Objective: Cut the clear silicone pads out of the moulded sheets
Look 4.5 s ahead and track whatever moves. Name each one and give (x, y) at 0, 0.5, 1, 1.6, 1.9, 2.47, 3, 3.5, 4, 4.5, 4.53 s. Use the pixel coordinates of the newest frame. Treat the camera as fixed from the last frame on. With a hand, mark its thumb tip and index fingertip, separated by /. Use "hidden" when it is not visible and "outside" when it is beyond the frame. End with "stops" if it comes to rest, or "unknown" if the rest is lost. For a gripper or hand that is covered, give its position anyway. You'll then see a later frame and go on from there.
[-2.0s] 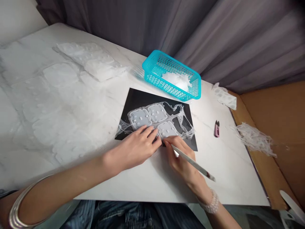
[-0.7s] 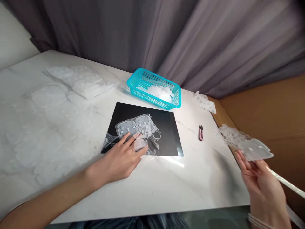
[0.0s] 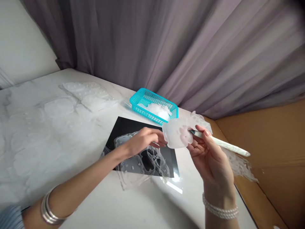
white-handled craft knife: (220, 142) (216, 154) (210, 149) (207, 147) (214, 124) (186, 152) (153, 145) (149, 159) (136, 161) (209, 149) (208, 151)
clear silicone pad: (178, 134) (173, 141) (171, 141) (171, 140) (175, 114) hidden hidden hidden hidden hidden hidden
clear silicone pad: hidden hidden hidden hidden hidden (143, 141) (137, 137) (137, 137) (139, 137) (180, 140) (179, 143)
stringy silicone sheet remnant: (152, 159) (152, 159) (152, 159) (152, 159) (152, 159) (150, 161) (136, 159) (142, 150) (150, 150) (156, 156) (156, 156)
left hand: (160, 141)/(172, 145) (160, 140)/(169, 136) (161, 139)/(168, 135) (162, 138)/(168, 131) (153, 128)/(154, 122) (137, 140)/(143, 139) (129, 156)/(135, 149) (128, 156)/(133, 150) (127, 157)/(134, 147) (127, 157)/(136, 146) (127, 157)/(136, 146)
right hand: (204, 131)/(197, 127) (200, 142)/(192, 138) (198, 141)/(188, 137) (194, 139)/(187, 136) (191, 113)/(186, 111) (164, 142)/(158, 138) (138, 140)/(137, 144) (138, 146)/(135, 149) (135, 148)/(129, 139) (191, 139)/(189, 138) (193, 140)/(190, 140)

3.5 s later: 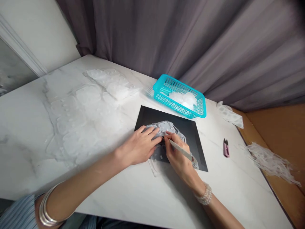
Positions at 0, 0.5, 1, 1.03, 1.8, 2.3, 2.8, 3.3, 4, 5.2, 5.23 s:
white-handled craft knife: (180, 149) (165, 150) (250, 144) (249, 146) (210, 146) (206, 154) (213, 142) (253, 174) (251, 168) (240, 161) (239, 161)
clear silicone pad: (165, 128) (166, 126) (210, 132) (209, 135) (178, 140) (183, 142) (175, 130) (195, 145) (194, 145) (184, 138) (184, 138)
stringy silicone sheet remnant: (172, 140) (180, 141) (187, 148) (186, 148) (194, 157) (192, 158) (192, 148) (207, 157) stops
left hand: (157, 145)/(160, 139) (156, 146)/(160, 137) (155, 146)/(163, 136) (155, 145)/(163, 136) (185, 138)/(182, 139) (187, 142)/(183, 142) (180, 123)/(175, 121) (197, 138)/(202, 135) (197, 136)/(198, 126) (185, 137)/(184, 120) (185, 137)/(185, 120)
right hand: (166, 136)/(163, 138) (163, 137)/(155, 128) (225, 132)/(221, 131) (227, 133)/(223, 132) (191, 129)/(203, 138) (188, 134)/(200, 139) (203, 129)/(215, 136) (206, 139)/(223, 152) (203, 137)/(219, 151) (199, 137)/(213, 146) (199, 137)/(212, 146)

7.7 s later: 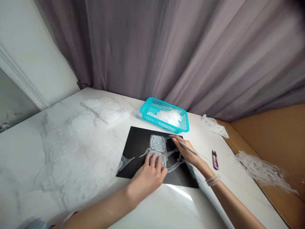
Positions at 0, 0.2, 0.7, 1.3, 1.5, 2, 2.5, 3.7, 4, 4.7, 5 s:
white-handled craft knife: (186, 147) (199, 158) (177, 152) (176, 166) (167, 168) (163, 173) (217, 152) (189, 151) (193, 154) (198, 156) (183, 172)
clear silicone pad: (158, 143) (159, 149) (156, 146) (156, 146) (156, 146) (157, 145) (190, 146) (146, 140) (157, 146) (161, 148) (156, 148)
clear silicone pad: (157, 159) (146, 155) (157, 162) stops
stringy silicone sheet remnant: (173, 160) (171, 169) (166, 175) (166, 175) (166, 175) (177, 161) (174, 168) stops
left hand: (160, 170)/(160, 166) (145, 164)/(148, 164) (155, 169)/(157, 155) (154, 169)/(155, 157) (153, 168)/(155, 157) (152, 167)/(154, 155) (153, 165)/(156, 154) (150, 134)/(149, 134) (158, 137)/(159, 135) (160, 139)/(163, 134) (153, 139)/(157, 134)
right hand: (174, 139)/(170, 137) (182, 148)/(178, 146) (159, 149)/(157, 152) (159, 155)/(157, 160) (157, 157)/(153, 157) (155, 159)/(147, 153) (203, 140)/(199, 142) (176, 141)/(185, 146) (173, 140)/(184, 145) (173, 142)/(184, 147) (164, 157)/(176, 166)

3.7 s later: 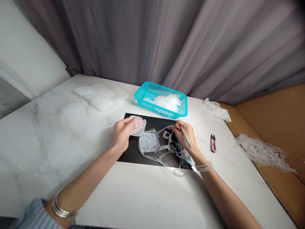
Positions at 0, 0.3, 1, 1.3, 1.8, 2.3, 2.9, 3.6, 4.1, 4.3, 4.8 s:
white-handled craft knife: (185, 135) (187, 137) (191, 139) (174, 155) (192, 138) (180, 103) (182, 151) (176, 148) (165, 148) (163, 149) (161, 152)
clear silicone pad: (137, 125) (147, 130) (150, 132) (145, 132) (154, 130) hidden hidden hidden hidden hidden hidden
stringy silicone sheet remnant: (169, 151) (167, 152) (167, 152) (167, 152) (167, 152) (167, 152) (162, 149) (154, 146) (147, 139) stops
left hand: (142, 118)/(142, 120) (149, 121)/(152, 120) (151, 124)/(155, 118) (145, 124)/(150, 118) (151, 128)/(154, 130) (145, 121)/(147, 121) (163, 171)/(167, 157) (143, 162)/(144, 148) (140, 160)/(144, 148) (140, 160)/(144, 148) (136, 160)/(143, 148)
right hand: (172, 126)/(181, 131) (166, 124)/(178, 128) (165, 126)/(177, 130) (156, 141)/(167, 150) (164, 124)/(178, 130) (177, 93)/(186, 101) (167, 136)/(158, 136) (155, 136)/(156, 135) (146, 145)/(144, 147) (145, 145)/(144, 147) (145, 147)/(143, 150)

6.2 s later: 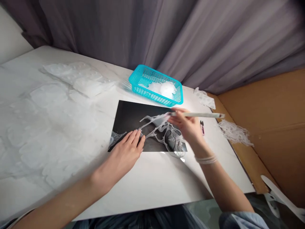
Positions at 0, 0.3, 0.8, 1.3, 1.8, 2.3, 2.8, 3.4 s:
white-handled craft knife: (198, 115) (215, 118) (198, 175) (183, 130) (183, 129) (181, 144) (197, 144) (177, 151)
clear silicone pad: (161, 120) (183, 114) (155, 133) (150, 134) (142, 124) (153, 130) (156, 133) (151, 124)
stringy silicone sheet remnant: (167, 135) (170, 133) (181, 133) (169, 142) (168, 130) (170, 133) stops
left hand: (136, 148)/(144, 136) (141, 147)/(145, 136) (155, 115)/(161, 126) (159, 129)/(156, 129) (147, 116)/(142, 114) (157, 124)/(154, 121) (155, 124)/(159, 121) (140, 114)/(149, 112)
right hand: (176, 114)/(172, 112) (201, 112)/(200, 109) (173, 143)/(162, 139) (159, 123)/(171, 126) (175, 117)/(182, 124) (171, 124)/(180, 133) (168, 126)/(181, 133) (163, 137)/(171, 145)

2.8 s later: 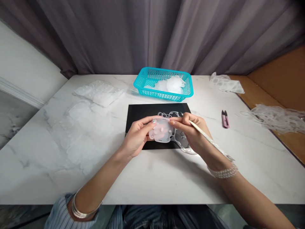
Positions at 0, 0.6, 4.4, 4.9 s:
white-handled craft knife: (207, 137) (186, 146) hidden (171, 118)
clear silicone pad: (161, 130) (157, 122) hidden hidden
moulded silicone sheet of eight pads: (85, 135) (85, 135) hidden (78, 124)
left hand: (158, 121)/(163, 117) (144, 113)/(154, 111) unknown
right hand: (172, 121)/(189, 127) (170, 133)/(179, 140) unknown

